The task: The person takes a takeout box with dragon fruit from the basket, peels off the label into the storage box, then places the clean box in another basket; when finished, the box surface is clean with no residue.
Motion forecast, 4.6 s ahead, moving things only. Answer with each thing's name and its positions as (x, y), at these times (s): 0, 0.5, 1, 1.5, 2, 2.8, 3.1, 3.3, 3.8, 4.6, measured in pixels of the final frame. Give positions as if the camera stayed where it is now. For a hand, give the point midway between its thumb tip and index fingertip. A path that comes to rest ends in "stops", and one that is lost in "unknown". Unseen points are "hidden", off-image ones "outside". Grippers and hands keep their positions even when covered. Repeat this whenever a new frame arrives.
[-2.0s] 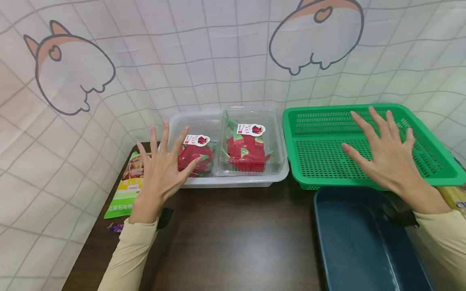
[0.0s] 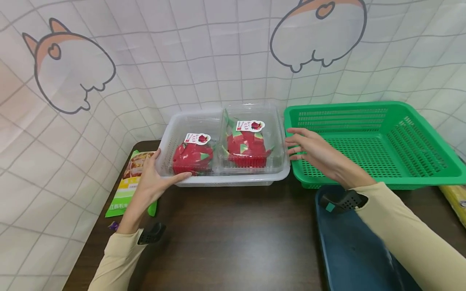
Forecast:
clear plastic box with dragon fruit: (250, 141) (249, 140) (249, 138) (249, 139) (248, 135) (249, 136) (254, 130) (263, 119) (269, 155) (257, 218)
white dragon fruit label sticker: (250, 126) (245, 125) (242, 121) (244, 124) (239, 120) (242, 120) (248, 112) (257, 98) (260, 129) (247, 208)
left hand: (174, 159) (174, 159) (175, 159) (175, 159) (175, 159) (174, 159) (174, 159) (174, 159) (174, 161) (196, 169)
right hand: (284, 133) (276, 127) (274, 126) (271, 133) (267, 125) (268, 122) (281, 116) (293, 105) (314, 128) (299, 177)

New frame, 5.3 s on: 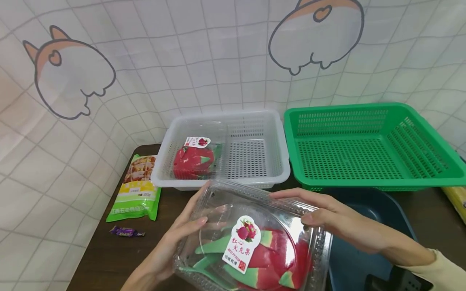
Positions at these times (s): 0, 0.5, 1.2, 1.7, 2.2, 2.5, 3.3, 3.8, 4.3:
clear plastic box with dragon fruit: (253, 242) (240, 237) (248, 240) (249, 235) (249, 229) stops
white dragon fruit label sticker: (242, 243) (231, 230) (243, 228) (245, 223) (244, 217) stops
left hand: (208, 196) (196, 200) (204, 205) (209, 200) (208, 199) (209, 197) (208, 198) (196, 198) (231, 216)
right hand: (285, 199) (292, 193) (284, 210) (286, 204) (283, 197) stops

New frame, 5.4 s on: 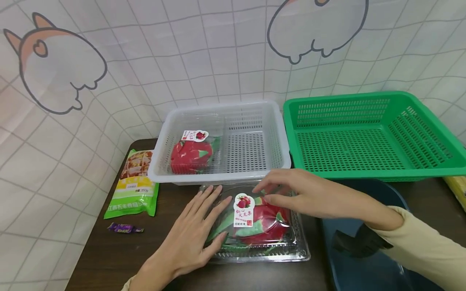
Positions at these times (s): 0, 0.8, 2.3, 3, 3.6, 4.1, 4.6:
white dragon fruit label sticker: (244, 210) (244, 210) (243, 219) (320, 221) (348, 236) (340, 243) (339, 242)
right hand: (257, 196) (237, 190) (239, 216) (322, 209) (339, 220) (331, 227) (329, 226)

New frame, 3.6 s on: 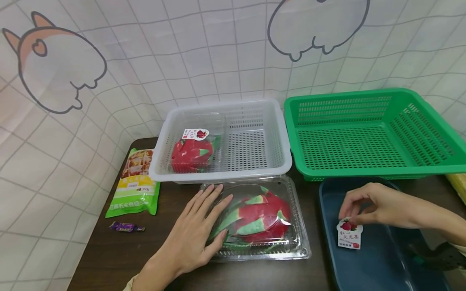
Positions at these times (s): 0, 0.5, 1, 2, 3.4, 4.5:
white dragon fruit label sticker: (349, 234) (342, 241) (341, 240) (342, 247) stops
right hand: (340, 218) (333, 225) (330, 224) (331, 213) (289, 200) (285, 199)

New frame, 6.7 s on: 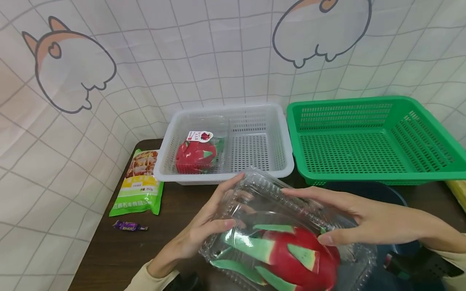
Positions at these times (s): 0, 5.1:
clear plastic box with dragon fruit: (285, 241) (387, 140)
left hand: (237, 192) (308, 156)
right hand: (299, 208) (397, 135)

